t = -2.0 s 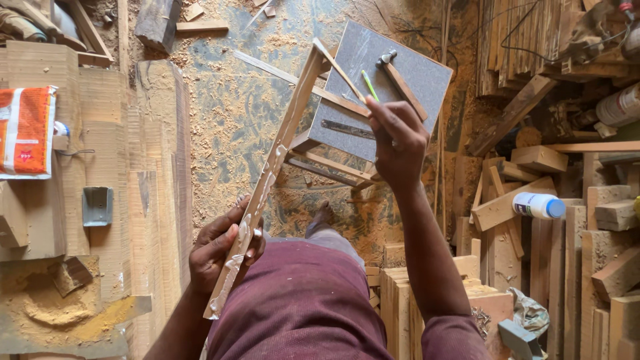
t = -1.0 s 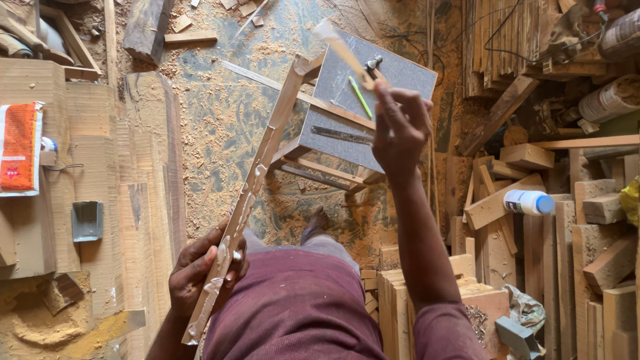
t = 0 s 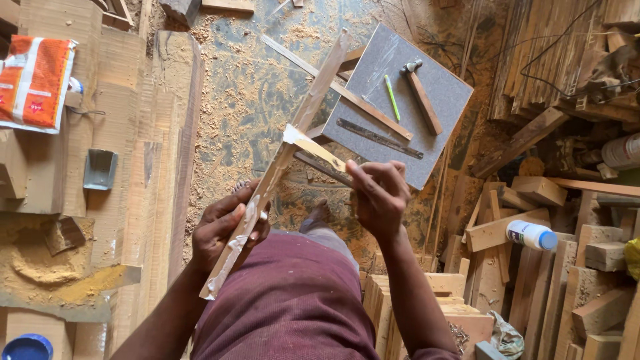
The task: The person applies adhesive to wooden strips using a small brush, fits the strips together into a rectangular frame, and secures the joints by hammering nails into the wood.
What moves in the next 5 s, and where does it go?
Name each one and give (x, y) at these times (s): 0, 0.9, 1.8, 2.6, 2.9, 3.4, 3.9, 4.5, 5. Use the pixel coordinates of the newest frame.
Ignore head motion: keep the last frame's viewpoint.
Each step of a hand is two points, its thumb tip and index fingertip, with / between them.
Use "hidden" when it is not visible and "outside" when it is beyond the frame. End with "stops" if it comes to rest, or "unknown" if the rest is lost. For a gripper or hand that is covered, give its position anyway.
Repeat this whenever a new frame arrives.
long thin wooden strip: (277, 165) (273, 171) (271, 142) (274, 135) (271, 136) (270, 134) (272, 131) (275, 129) (263, 117)
small wooden glue spreader: (318, 151) (359, 59) (298, 178) (301, 169) (301, 167) (305, 172) (295, 223) (295, 199) (298, 238)
left hand: (237, 209)/(262, 182) (236, 211)/(260, 185) (241, 183)/(260, 157) (256, 171)/(267, 135) (250, 173)/(265, 139) (251, 170)/(264, 137) (253, 159)/(266, 128) (258, 139)/(269, 106) (246, 131)/(258, 97)
right hand: (352, 176)/(345, 171) (388, 109)/(385, 98) (332, 194)/(325, 189) (324, 191)/(324, 177) (330, 178)/(327, 172) (345, 182)/(337, 178) (340, 214)/(331, 213) (333, 207)/(324, 205) (332, 231)/(326, 228)

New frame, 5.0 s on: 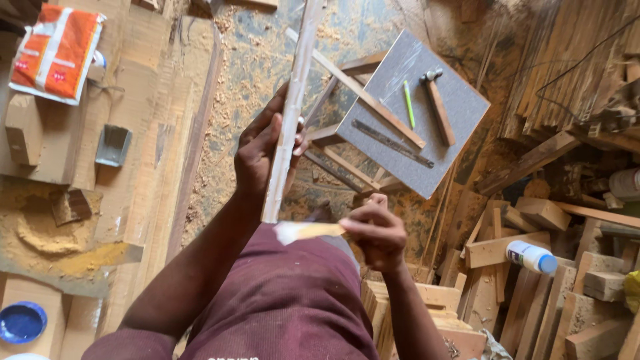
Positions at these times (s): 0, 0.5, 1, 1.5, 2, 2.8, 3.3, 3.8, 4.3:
long thin wooden strip: (293, 106) (291, 103) (302, 106) (295, 106) (300, 120) (264, 139) (258, 141) (252, 157) (243, 158)
small wooden glue spreader: (312, 230) (319, 179) (316, 159) (297, 214) (396, 44) (335, 92) (310, 95) (339, 25) (287, 80)
left hand: (276, 118)/(290, 86) (271, 119)/(284, 87) (278, 125)/(292, 95) (275, 117)/(289, 86) (265, 169)/(287, 139) (232, 184)/(254, 154) (225, 188)/(247, 158) (217, 204)/(239, 174) (216, 207)/(233, 176)
right hand: (347, 227)/(342, 224) (351, 193)/(346, 191) (354, 180)/(348, 174) (337, 212)/(330, 210) (397, 100)/(403, 82) (369, 111)/(363, 107) (355, 115)/(344, 113) (368, 66)/(361, 58) (331, 111)/(320, 103)

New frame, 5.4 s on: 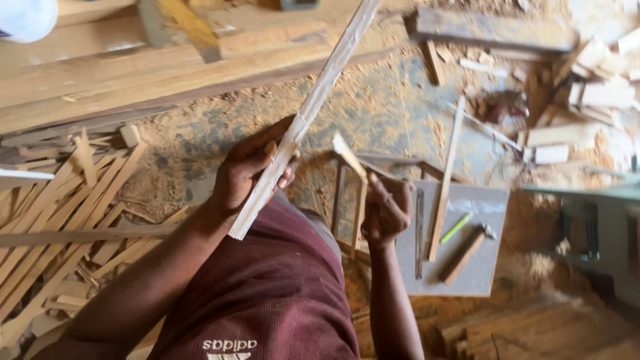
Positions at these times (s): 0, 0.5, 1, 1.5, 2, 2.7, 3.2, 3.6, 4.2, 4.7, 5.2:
long thin wooden strip: (305, 116) (235, 58) (200, 33) (184, 39) (175, 47) outside outside (211, 18) (379, 245) (365, 191) (362, 203)
small wooden glue spreader: (351, 159) (279, 129) (246, 118) (220, 81) outside outside hidden hidden hidden hidden hidden
left hand: (268, 146)/(293, 119) (179, 89)/(222, 71) (143, 59)/(185, 43) (133, 75)/(168, 54) (127, 89)/(152, 63) outside outside (111, 40)/(122, 11) (335, 202)/(345, 206) (356, 219)/(355, 210) (363, 198)/(361, 193)
right hand: (373, 192)/(373, 179) (311, 166)/(309, 149) (284, 142)/(275, 132) (268, 111)/(254, 96) (273, 62)/(262, 47) outside outside (266, 47)/(269, 43) (342, 280)/(347, 275) (335, 262)/(334, 258) (346, 262)/(344, 266)

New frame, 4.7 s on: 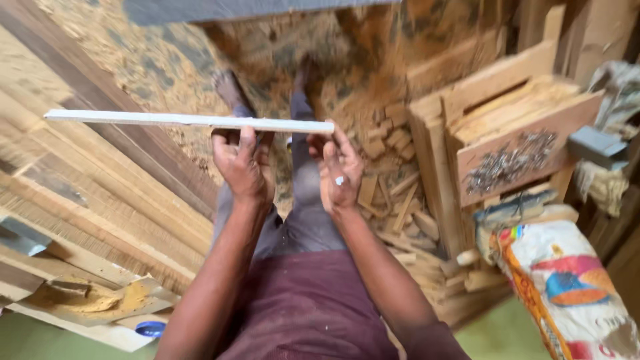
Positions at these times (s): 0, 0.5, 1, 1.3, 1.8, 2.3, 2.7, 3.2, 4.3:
long thin wooden strip: (190, 120) (233, 68) (275, 46) (276, 41) (269, 33) (281, 30) (289, 25) (285, 21) (281, 24)
left hand: (248, 127)/(235, 119) (216, 75)/(212, 69) (160, 44)/(132, 34) (152, 40)/(129, 31) (128, 44)/(122, 44) (139, 26)/(129, 31) (158, 18)/(165, 29) (141, 27)/(147, 39) (141, 25)/(148, 31)
right hand: (330, 146)/(330, 124) (343, 78)/(352, 74) (383, 49)/(389, 42) (387, 43)/(399, 31) (383, 24)/(395, 17) (387, 18)/(398, 13) (385, 13)/(400, 7) (391, 11)/(404, 3) (391, 8)/(404, 2)

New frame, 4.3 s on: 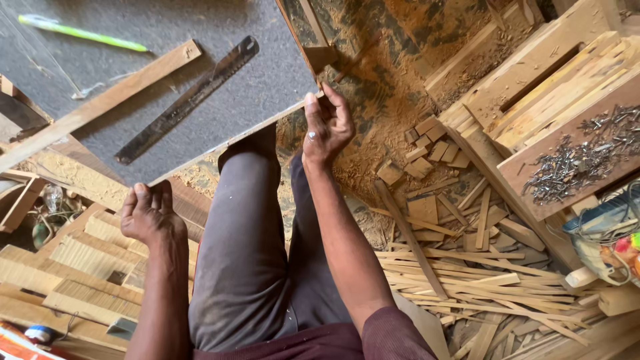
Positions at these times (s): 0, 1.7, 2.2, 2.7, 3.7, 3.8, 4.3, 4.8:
long thin wooden strip: (232, 141) (254, 131) stops
ball-peen hammer with wooden handle: hidden hidden hidden outside hidden hidden (445, 166) (347, 179)
right hand: (311, 98)/(322, 87) (548, 162)/(541, 163) (541, 175)/(543, 173) (485, 131)/(475, 141) outside outside (443, 193)/(408, 182) (357, 202)/(327, 189)

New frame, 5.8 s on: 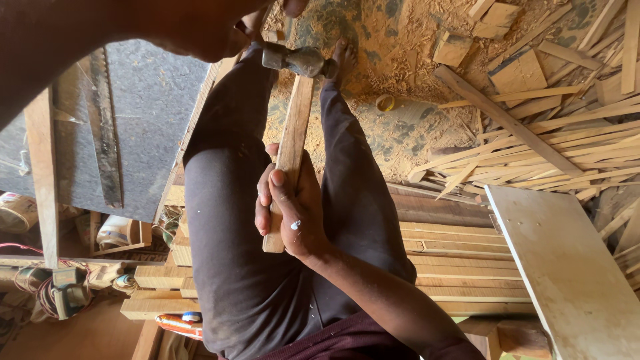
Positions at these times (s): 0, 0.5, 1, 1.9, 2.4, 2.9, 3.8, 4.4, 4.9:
long thin wooden strip: (192, 122) (192, 122) (192, 122) (192, 122) (188, 116) (189, 135) (189, 126) (168, 149) (172, 143)
ball-peen hammer with wooden handle: (291, 145) (289, 143) (280, 148) (293, 111) (256, 67) (260, 77) (265, 70) stops
left hand: (252, 41)/(269, 20) (250, 42)/(280, 23) (257, 24)/(290, 12) (218, 64)/outside (222, 42)/outside (231, 53)/(227, 21) (229, 40)/(226, 1) (222, 53)/(234, 7) (218, 23)/(232, 5)
right hand: (278, 173)/(269, 148) (276, 169)/(267, 145) (263, 170)/(257, 152) (251, 124)/(263, 128) (200, 88)/(228, 64) (200, 95)/(230, 70) (205, 89)/(236, 76) (206, 90)/(236, 75) (207, 94)/(241, 72)

